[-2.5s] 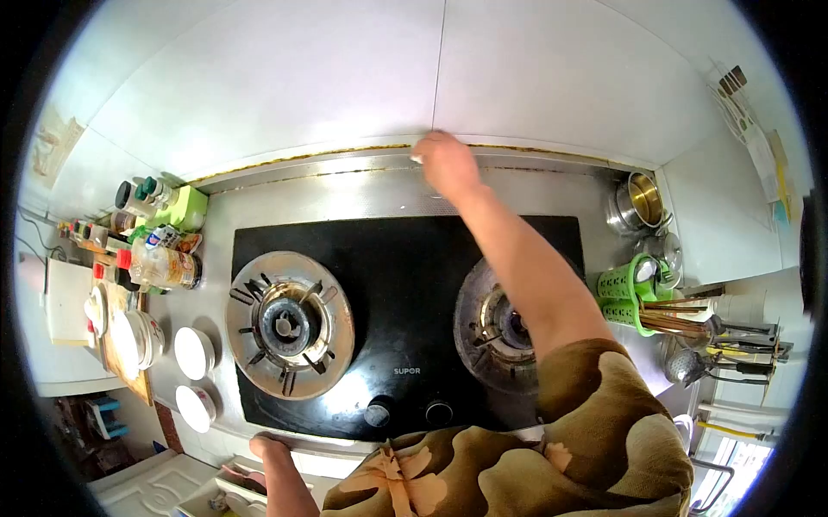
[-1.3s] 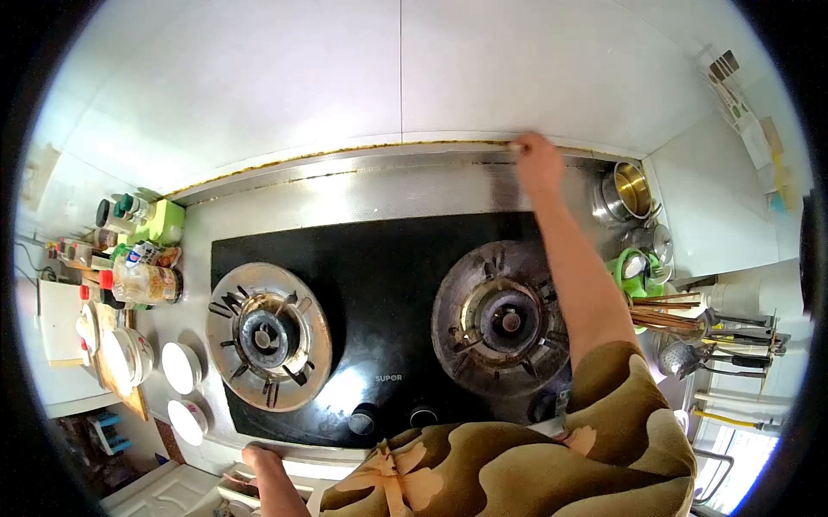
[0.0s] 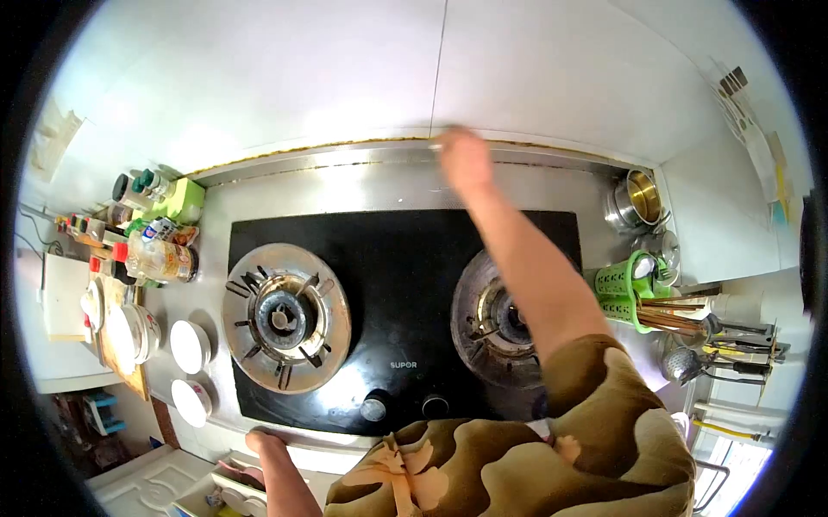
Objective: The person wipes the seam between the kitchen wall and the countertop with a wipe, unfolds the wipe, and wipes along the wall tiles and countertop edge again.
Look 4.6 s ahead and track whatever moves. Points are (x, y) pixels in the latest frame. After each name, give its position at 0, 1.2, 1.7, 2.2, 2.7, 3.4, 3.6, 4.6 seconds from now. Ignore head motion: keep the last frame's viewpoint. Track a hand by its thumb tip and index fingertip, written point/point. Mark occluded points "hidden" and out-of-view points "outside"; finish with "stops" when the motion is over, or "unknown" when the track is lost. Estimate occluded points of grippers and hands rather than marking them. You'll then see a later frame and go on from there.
white wipe: (436, 147) (552, 180) (490, 175) (423, 176) (481, 175) (447, 179) (492, 180) (418, 217)
right hand: (448, 147)/(441, 146) (553, 177)/(554, 171) (491, 174)/(491, 171) (434, 173)/(426, 171) (490, 174)/(485, 171) (452, 174)/(448, 173) (492, 174)/(491, 172) (420, 210)/(416, 198)

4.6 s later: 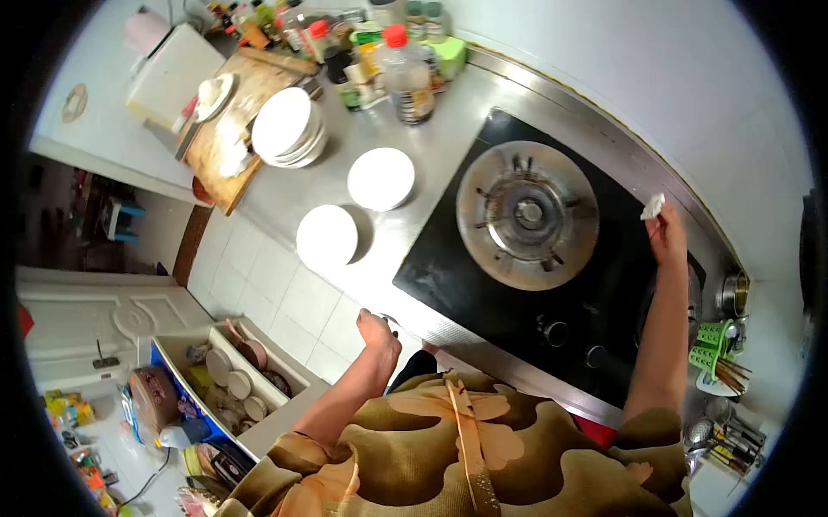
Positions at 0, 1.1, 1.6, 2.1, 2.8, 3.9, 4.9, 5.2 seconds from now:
white wipe: (653, 207) (510, 49) (508, 52) (500, 58) (468, 44) (548, 77) stops
light green seasoning box: (427, 54) (427, 54) (427, 54) (427, 54) (427, 54) (427, 54) (404, 48) (388, 44)
large jar with black lid: (386, 10) (386, 10) (386, 10) (386, 10) (386, 10) (386, 10) (386, 10) (366, 7)
small green-capped spice shaker: (415, 18) (415, 18) (415, 18) (415, 18) (415, 18) (415, 18) (415, 18) (392, 15)
small green-capped spice shaker: (435, 21) (435, 21) (435, 21) (435, 21) (435, 21) (435, 21) (435, 21) (409, 18)
left hand: (358, 307)/(368, 307) (271, 196)/(260, 184) (273, 192)/(267, 183) (275, 190)/(271, 183) (277, 190)/(274, 187) (234, 170)/(229, 155) (475, 44)/(460, 47) (455, 43)/(441, 45)
right hand: (661, 204)/(657, 194) (518, 41)/(518, 40) (509, 54)/(517, 53) (507, 60)/(512, 55) (477, 47)/(474, 46) (557, 80)/(551, 77) stops

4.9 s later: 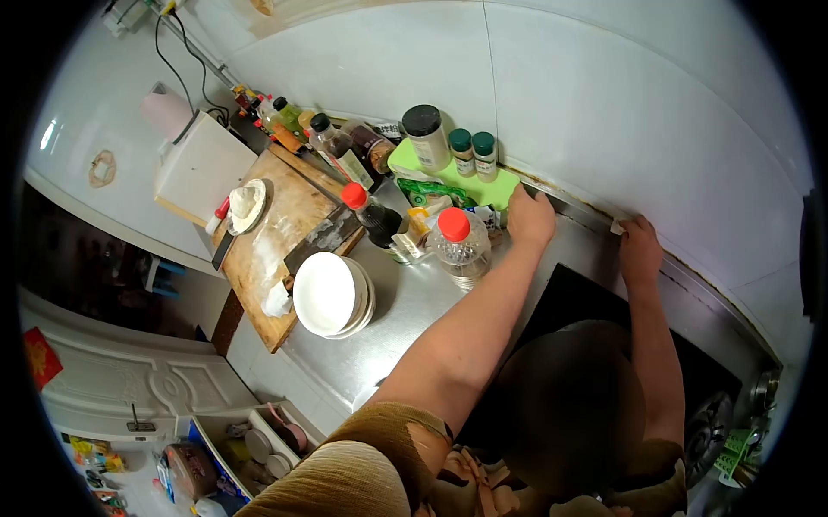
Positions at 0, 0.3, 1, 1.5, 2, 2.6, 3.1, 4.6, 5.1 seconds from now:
white wipe: (617, 226) (617, 226) (618, 225) (617, 226) (617, 226) (617, 226) (618, 226) (552, 174) (460, 155)
light green seasoning box: (453, 177) (434, 172) (423, 167) (413, 163) (409, 157) (403, 157) (397, 151) stops
large jar with black lid: (427, 136) (407, 133) (393, 129) (384, 125) (376, 120) (370, 119) stops
small green-capped spice shaker: (462, 151) (439, 149) (424, 143) (413, 139) (406, 133) (399, 129) stops
small green-capped spice shaker: (485, 156) (461, 153) (445, 146) (434, 142) (425, 136) (418, 135) stops
clear oil bottle with red cap: (462, 246) (462, 246) (462, 246) (462, 246) (431, 222) (417, 220) (421, 235) (407, 284) (407, 284)
green seasoning packet: (433, 193) (413, 190) (412, 190) (416, 187) (424, 178) (419, 174) (415, 182) stops
left hand: (540, 191)/(520, 188) (516, 188)/(498, 184) (501, 184)/(477, 175) (493, 180)/(466, 169) (483, 172)/(462, 165) (476, 162)/(444, 159) (498, 185)/(469, 164) (293, 378)/(307, 376) (293, 358)/(294, 351)
right hand: (629, 233)/(624, 225) (629, 232)/(624, 224) (628, 232)/(623, 225) (629, 233)/(623, 225) (629, 233)/(624, 225) (630, 232)/(623, 226) (629, 232)/(622, 225) (560, 178)/(554, 169) (472, 154)/(465, 148)

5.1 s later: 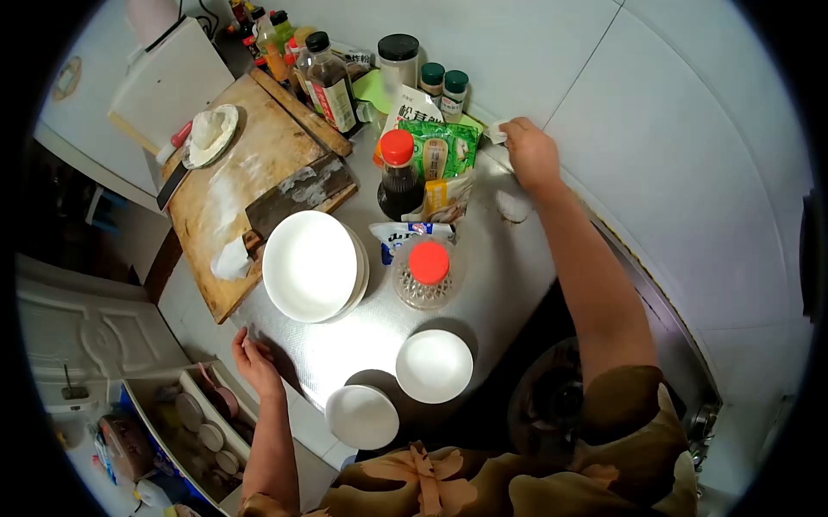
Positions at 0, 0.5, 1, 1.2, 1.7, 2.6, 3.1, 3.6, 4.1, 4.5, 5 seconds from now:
white wipe: (498, 133) (541, 169) (495, 138) (512, 146) (535, 149) (535, 156) (547, 173) (554, 176) (498, 142) (549, 178) (488, 138)
left hand: (247, 336)/(248, 327) (259, 334)/(236, 314) (271, 326)/(251, 306) (271, 327)/(253, 308) (274, 326)/(258, 308) (274, 322)/(260, 308) (273, 323)/(262, 310) (275, 323)/(265, 311) stops
right hand: (513, 136)/(506, 128) (548, 179)/(544, 178) (513, 140)/(510, 139) (526, 160)/(523, 161) (550, 157)/(545, 154) (553, 165)/(550, 164) (564, 191)/(559, 191) (560, 183)/(557, 176) (512, 153)/(510, 151) (565, 191)/(563, 191) (505, 142)/(501, 139)

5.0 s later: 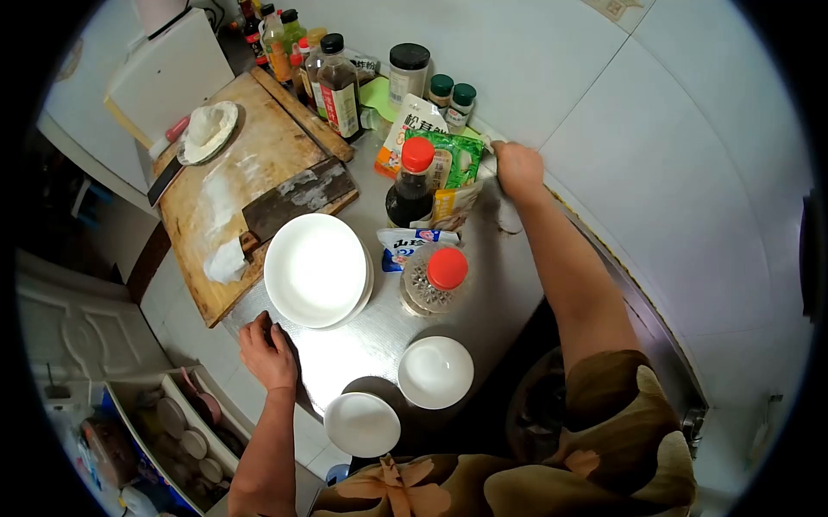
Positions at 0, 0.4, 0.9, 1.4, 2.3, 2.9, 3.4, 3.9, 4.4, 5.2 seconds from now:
white wipe: (489, 151) (545, 194) (495, 145) (547, 195) (575, 225) (512, 174) (602, 231) (595, 217) (594, 236) (511, 157)
right hand: (506, 156)/(501, 152) (563, 202)/(555, 193) (515, 154)/(507, 143) (561, 205)/(552, 196) (593, 230)/(589, 229) (535, 180)/(529, 176) (603, 246)/(600, 239) (604, 231)/(594, 228) (593, 238)/(583, 239) (519, 171)/(517, 171)

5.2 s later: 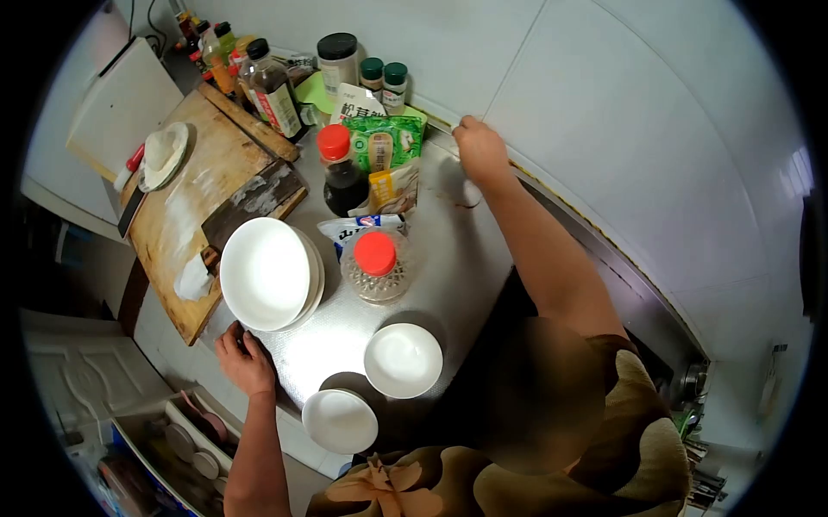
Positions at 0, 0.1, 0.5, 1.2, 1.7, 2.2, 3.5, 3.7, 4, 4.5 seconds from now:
white wipe: (455, 129) (468, 134) (573, 214) (523, 180) (475, 143) (581, 214) (575, 212) (580, 198) (548, 226) (547, 219)
right hand: (466, 142)/(464, 143) (474, 149)/(474, 150) (575, 215)/(572, 211) (532, 186)/(529, 188) (488, 157)/(479, 148) (584, 213)/(580, 211) (599, 203)/(589, 200) (596, 194)/(584, 195) (583, 198)/(571, 197) (575, 199)/(568, 199)

